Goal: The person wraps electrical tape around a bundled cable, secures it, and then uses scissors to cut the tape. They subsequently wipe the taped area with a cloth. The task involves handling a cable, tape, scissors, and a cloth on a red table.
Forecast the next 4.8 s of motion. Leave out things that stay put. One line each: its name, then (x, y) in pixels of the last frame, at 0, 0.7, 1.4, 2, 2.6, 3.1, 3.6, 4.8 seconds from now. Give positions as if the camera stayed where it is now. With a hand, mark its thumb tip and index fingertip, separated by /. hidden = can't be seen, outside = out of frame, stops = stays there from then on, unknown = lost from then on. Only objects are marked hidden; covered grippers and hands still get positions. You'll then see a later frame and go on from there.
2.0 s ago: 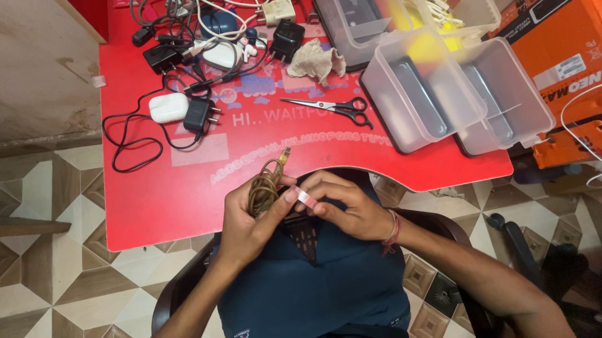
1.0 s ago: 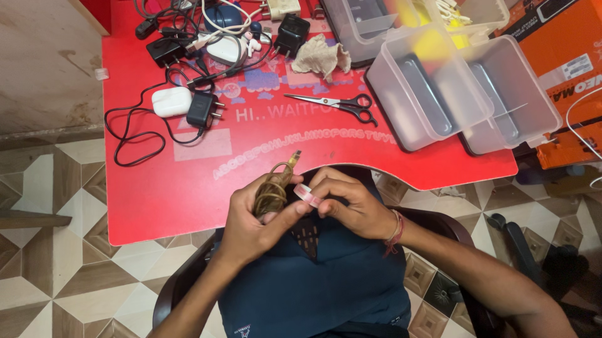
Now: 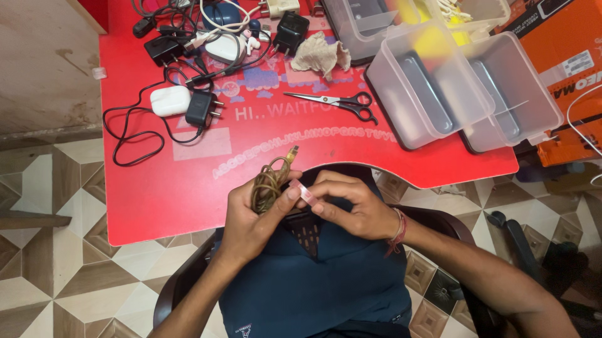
left hand: (292, 192)/(297, 176) (299, 198)/(299, 181) (293, 191)/(296, 185) (290, 189)/(298, 186) (293, 198)/(298, 185) (291, 197)/(296, 183) (292, 193)/(297, 184) (293, 197)/(294, 189)

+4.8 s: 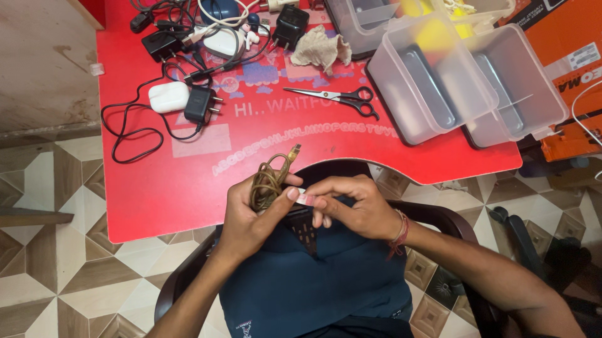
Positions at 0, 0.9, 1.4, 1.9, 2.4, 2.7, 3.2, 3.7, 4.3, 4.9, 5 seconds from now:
coiled olive-gold cable: (267, 186) (269, 189) (265, 187) (268, 188) (273, 191) (271, 191) (276, 194) (279, 195) (267, 188) (276, 195) (273, 194)
left hand: (294, 193)/(295, 185) (296, 196)/(296, 190) (293, 192)/(290, 195) (293, 194)/(291, 196) (301, 197)/(297, 197) (298, 196)/(295, 196) (303, 201)/(299, 197) (302, 199)/(300, 197) (291, 189)/(291, 195) (298, 199)/(298, 194) (297, 197)/(295, 199)
right hand: (316, 203)/(304, 199) (318, 208)/(308, 205) (319, 207)/(302, 200) (319, 207)/(304, 203) (313, 207)/(304, 210) (318, 206)/(304, 209) (317, 202)/(304, 207) (310, 209)/(316, 219) (315, 209)/(302, 216) stops

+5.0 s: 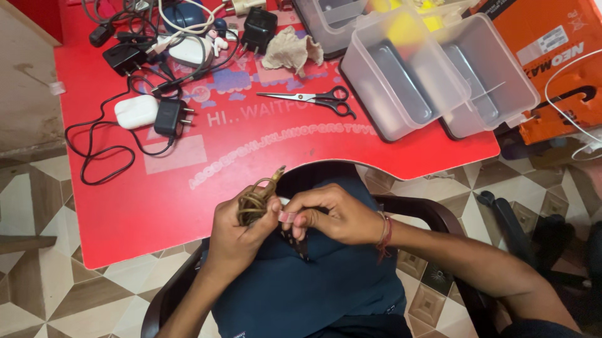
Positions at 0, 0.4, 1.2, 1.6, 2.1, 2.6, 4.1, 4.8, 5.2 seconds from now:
coiled olive-gold cable: (253, 204) (246, 200) (247, 201) (250, 200) (244, 197) (240, 197) (257, 203) (257, 203) (246, 199)
left hand: (278, 205)/(276, 207) (272, 201)/(272, 208) (271, 198)/(272, 206) (274, 201)/(274, 207) (268, 196)/(272, 205) (266, 193)/(275, 189) (282, 209)/(285, 206) (281, 206)/(281, 202) (271, 199)/(274, 201)
right hand: (296, 218)/(286, 223) (297, 228)/(283, 223) (293, 216)/(281, 221) (290, 221)/(285, 225) (297, 216)/(276, 219) (292, 231)/(280, 221) (301, 217)/(281, 221) (295, 216)/(283, 227) (300, 219)/(285, 230)

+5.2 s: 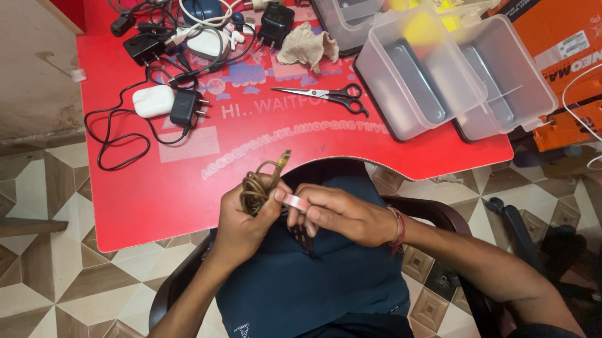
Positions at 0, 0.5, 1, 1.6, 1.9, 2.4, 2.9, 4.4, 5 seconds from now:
coiled olive-gold cable: (257, 191) (264, 194) (254, 191) (253, 191) (255, 190) (269, 197) (276, 206) stops
small pink tape roll: (295, 202) (298, 202) (295, 201) (294, 201) (295, 201) (304, 206) (307, 213) stops
left hand: (282, 192)/(284, 194) (287, 201)/(290, 201) (281, 196)/(284, 198) (280, 195)/(284, 197) (281, 194)/(284, 195) (293, 205)/(292, 201) (296, 218)/(294, 206) (297, 214)/(296, 201) (295, 212)/(294, 201)
right hand: (310, 212)/(294, 223) (306, 208)/(301, 214) (310, 207)/(292, 212) (310, 209)/(291, 214) (311, 208)/(293, 213) (316, 208)/(308, 220) (317, 218)/(309, 228) (316, 225)/(309, 230) (320, 220)/(306, 230)

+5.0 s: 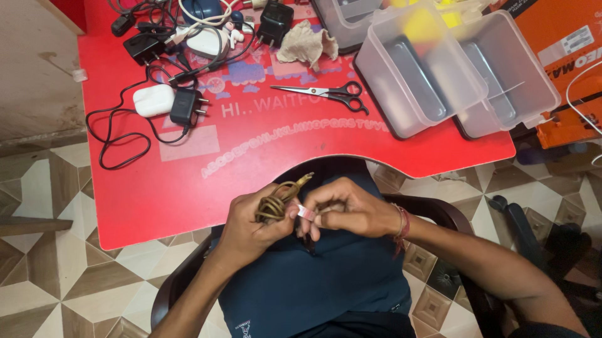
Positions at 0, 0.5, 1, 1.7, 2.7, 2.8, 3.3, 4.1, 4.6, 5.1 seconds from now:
coiled olive-gold cable: (273, 205) (269, 202) (275, 204) (272, 201) (277, 205) (275, 204) (272, 201) (277, 204) (288, 214) (277, 202)
left hand: (296, 211)/(295, 200) (293, 208)/(291, 203) (297, 209)/(293, 199) (294, 205)/(292, 196) (301, 211)/(297, 205) (298, 211)/(296, 204) (295, 206)/(294, 196) (299, 210)/(296, 194) (303, 225)/(299, 199) (298, 207)/(295, 193)
right hand: (320, 219)/(307, 229) (324, 226)/(303, 228) (315, 215)/(308, 227) (320, 211)/(309, 221) (321, 214)/(316, 226) (328, 217)/(317, 228) (316, 208)/(312, 226) (322, 211)/(309, 221) (313, 215)/(304, 227) (323, 212)/(298, 217)

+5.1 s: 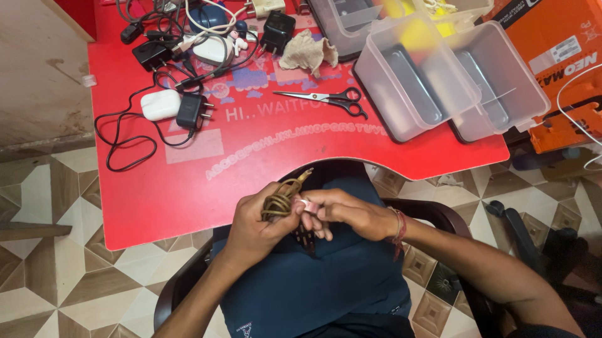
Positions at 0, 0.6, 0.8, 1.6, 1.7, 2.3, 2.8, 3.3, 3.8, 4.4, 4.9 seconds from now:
coiled olive-gold cable: (278, 203) (276, 201) (276, 204) (272, 223) (271, 221) (275, 219) (272, 207) (283, 213) (280, 208) (285, 212) (291, 222)
small pink tape roll: (309, 206) (310, 208) (308, 212) (303, 225) (303, 226) (295, 214) (296, 205) (302, 208) (301, 207) (301, 209) (307, 216)
left hand: (299, 208)/(296, 194) (297, 209)/(295, 197) (298, 211)/(295, 208) (298, 219)/(293, 202) (297, 217)/(292, 201) (300, 208)/(287, 196) (297, 203)/(288, 187) (307, 215)/(295, 196) (300, 212)/(296, 188) (304, 218)/(298, 192) (313, 215)/(303, 201)
right hand: (323, 213)/(299, 218) (321, 215)/(296, 218) (318, 219)/(305, 229) (318, 241)/(306, 244) (317, 242)/(304, 244) (304, 223)/(303, 228) (307, 213)/(302, 222) (311, 214)/(291, 214) (311, 215)/(304, 227) (310, 217)/(301, 231) (313, 220)/(293, 225)

